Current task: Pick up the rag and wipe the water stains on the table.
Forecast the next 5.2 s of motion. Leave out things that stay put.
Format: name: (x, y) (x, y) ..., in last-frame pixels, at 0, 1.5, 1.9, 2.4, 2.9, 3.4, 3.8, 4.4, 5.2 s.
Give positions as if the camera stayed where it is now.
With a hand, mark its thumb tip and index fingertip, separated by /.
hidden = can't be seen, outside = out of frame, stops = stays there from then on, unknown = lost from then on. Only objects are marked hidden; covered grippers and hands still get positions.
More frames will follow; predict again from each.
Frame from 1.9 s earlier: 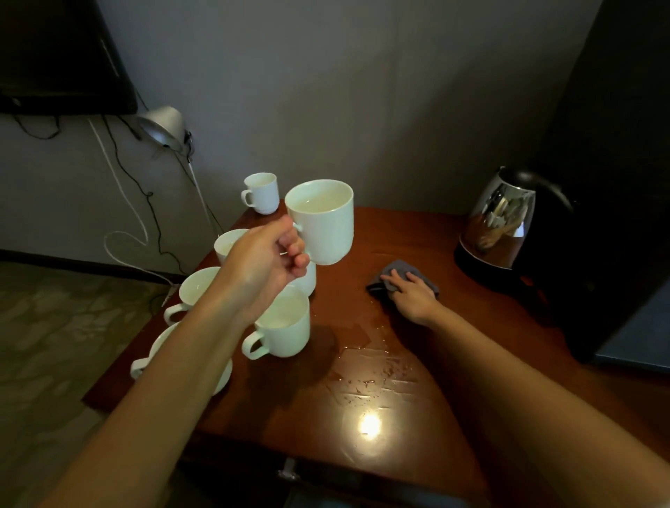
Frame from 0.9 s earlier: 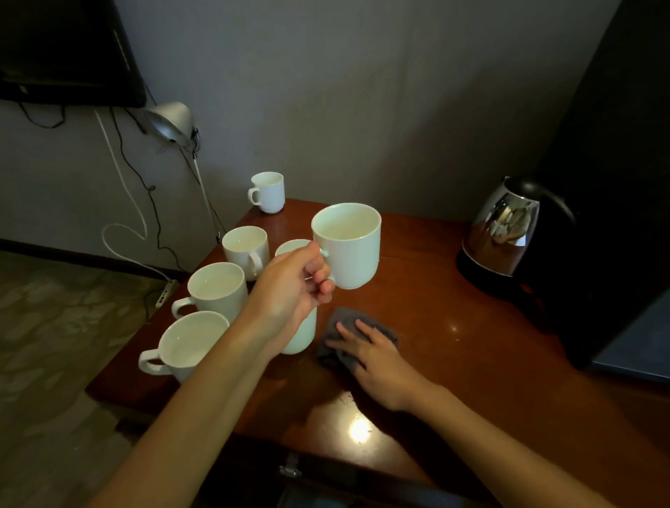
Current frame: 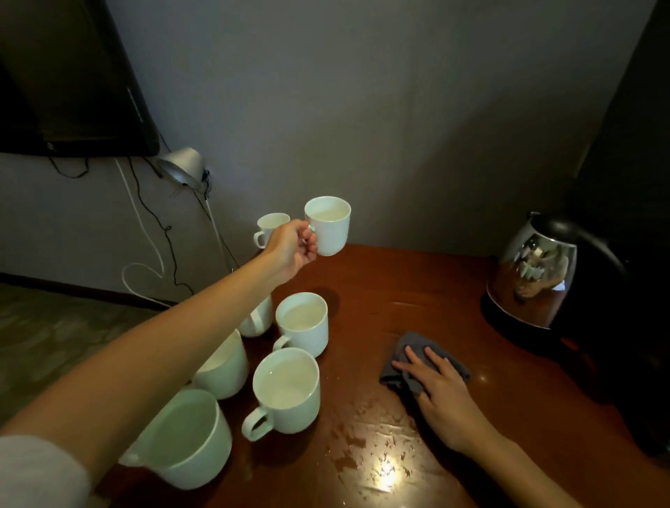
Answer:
gray rag: (421, 363) hidden (420, 358) (420, 365) (419, 424) (420, 477) (382, 413) (343, 465) (473, 402)
white mug: (329, 224) (309, 236) stops
white mug: (287, 390) (287, 390) (287, 390) (287, 390) (287, 390) (295, 390) (270, 384) (220, 365) (296, 356)
left hand: (305, 226)/(304, 236) (295, 239)/(303, 242) (295, 237)/(302, 239) (318, 239)/(322, 242) (291, 458)/(256, 399) (273, 414)/(284, 446) (233, 407)/(238, 455) (164, 394)/(174, 451) (262, 373)/(258, 427)

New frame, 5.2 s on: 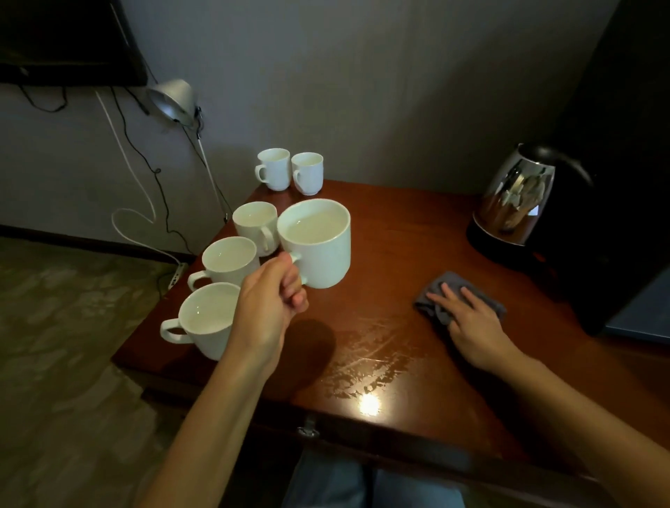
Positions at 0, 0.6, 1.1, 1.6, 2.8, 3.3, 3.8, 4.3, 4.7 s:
gray rag: (456, 300) (410, 282) (410, 272) (409, 272) (410, 271) (407, 286) (411, 316) (408, 317) (336, 237)
white mug: (316, 242) (333, 146) (338, 158) (342, 167) (344, 175) stops
white mug: (312, 237) (312, 237) (312, 237) (312, 237) (312, 237) (312, 237) (310, 242) (310, 259) (321, 316)
left hand: (289, 252)/(291, 285) (309, 151)/(308, 161) (320, 160)/(322, 168) (328, 168)/(332, 173) (335, 170)/(322, 179) (329, 230)/(327, 207) (294, 246)/(302, 258) (295, 269)/(298, 288) (296, 345)/(297, 360)
right hand: (449, 315)/(428, 290) (396, 295)/(381, 269) (401, 287)/(384, 259) (400, 293)/(382, 267) (401, 285)/(385, 254) (396, 302)/(380, 271) (400, 331)/(385, 295) (413, 334)/(377, 308) (329, 241)/(313, 232)

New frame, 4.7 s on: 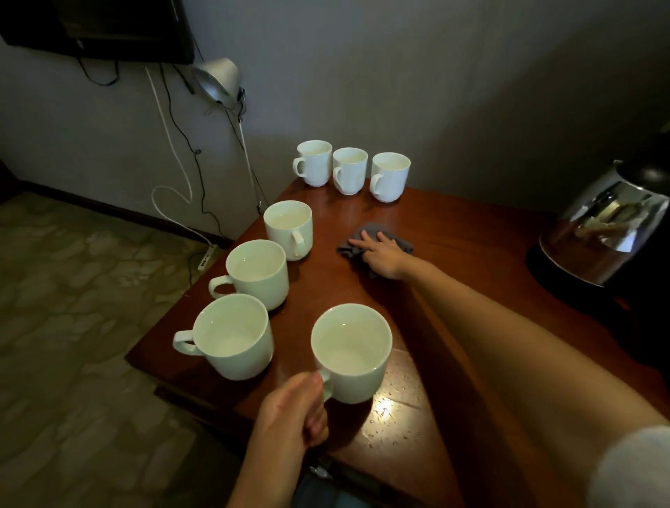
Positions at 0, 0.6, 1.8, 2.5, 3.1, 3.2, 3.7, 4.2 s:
gray rag: (374, 246) (406, 269) (386, 380) (499, 304) (489, 288) stops
white mug: (352, 352) (332, 330) (313, 206) (441, 215) (447, 184) (445, 187) (438, 186) (440, 182)
left hand: (319, 379)/(319, 403) (299, 349)/(298, 395) (278, 205)/(270, 239) (421, 221)/(424, 237) (434, 192)/(439, 200) (433, 195)/(437, 202) (427, 193)/(433, 200) (432, 186)/(435, 197)
right hand: (365, 251)/(349, 238) (405, 277)/(380, 261) (395, 404)/(350, 383) (485, 316)/(464, 288) (477, 301)/(456, 273) (476, 299)/(455, 271) (484, 301)/(455, 271) (484, 301)/(456, 271)

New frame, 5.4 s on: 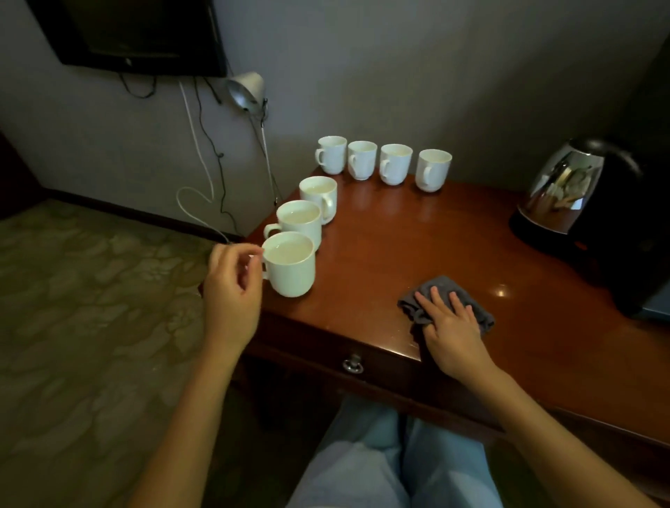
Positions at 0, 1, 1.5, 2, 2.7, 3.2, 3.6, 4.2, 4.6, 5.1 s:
gray rag: (445, 306) (388, 301) (266, 294) (308, 300) (413, 284) (388, 243) (386, 230) (383, 224) stops
white mug: (289, 263) (245, 249) (182, 246) (162, 246) (255, 229) (300, 147) (309, 129) (327, 161) (330, 166) (331, 166)
left hand: (258, 254)/(263, 250) (203, 244)/(199, 266) (131, 247)/(136, 276) (113, 254)/(118, 280) (208, 233)/(209, 261) (261, 145)/(263, 162) (283, 129)/(283, 140) (308, 164)/(307, 167) (312, 168)/(312, 173) (313, 160)/(320, 173)
right hand: (426, 318)/(418, 287) (362, 311)/(370, 278) (260, 319)/(248, 281) (300, 318)/(285, 283) (423, 302)/(392, 271) (384, 250)/(366, 233) (385, 237)/(365, 222) (381, 232)/(363, 214) stops

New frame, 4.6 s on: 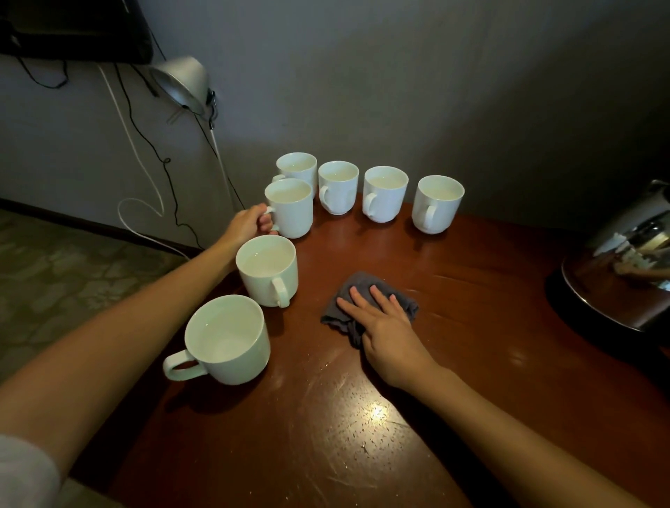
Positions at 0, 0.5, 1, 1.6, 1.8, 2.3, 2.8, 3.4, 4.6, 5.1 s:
gray rag: (367, 307) (368, 305) (372, 330) (385, 424) (323, 378) (198, 446) (164, 395) (432, 338) stops
white mug: (228, 338) (228, 338) (228, 338) (213, 353) (128, 358) outside outside (229, 361) (348, 223) (351, 221)
left hand: (264, 209)/(263, 221) (264, 200)/(275, 217) (156, 339)/(181, 347) (162, 359)/(155, 398) (55, 370)/(45, 421) outside outside (160, 371)/(161, 428) (330, 232)/(343, 241) (338, 227)/(348, 242)
right hand: (364, 321)/(339, 290) (366, 320)/(340, 288) (361, 347)/(350, 303) (364, 445)/(365, 382) (292, 398)/(312, 344) (195, 488)/(165, 424) (149, 439)/(124, 382) (435, 363)/(405, 315) (428, 360)/(408, 306) (426, 359)/(409, 306)

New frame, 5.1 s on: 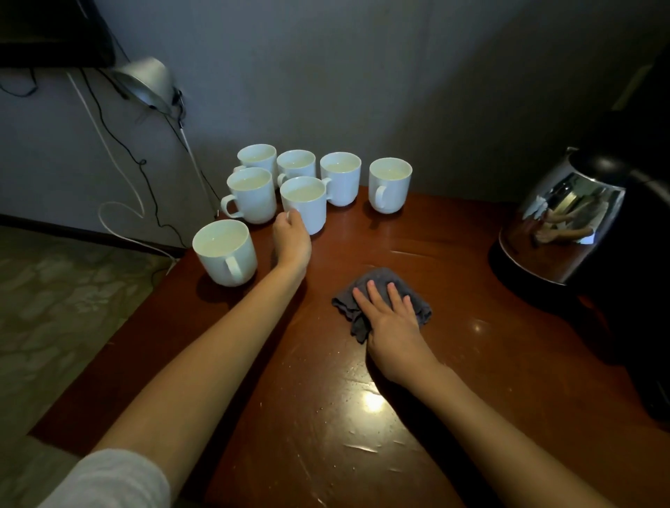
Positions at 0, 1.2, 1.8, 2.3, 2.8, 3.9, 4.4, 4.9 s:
gray rag: (381, 302) (378, 351) (251, 265) (273, 346) (161, 443) (433, 313) (430, 300) (430, 297)
white mug: (225, 251) (219, 255) (29, 303) outside (16, 352) (300, 278) (353, 225) (356, 216)
left hand: (292, 210)/(303, 223) (222, 265)/(237, 271) outside outside outside (274, 291)/(265, 323) (336, 237)/(331, 252) (342, 225)/(339, 238)
right hand: (374, 323)/(357, 277) (377, 373)/(354, 322) (229, 279)/(234, 246) (293, 356)/(253, 323) (180, 459)/(118, 439) (456, 333)/(410, 301) (437, 320)/(404, 281) (440, 316)/(404, 278)

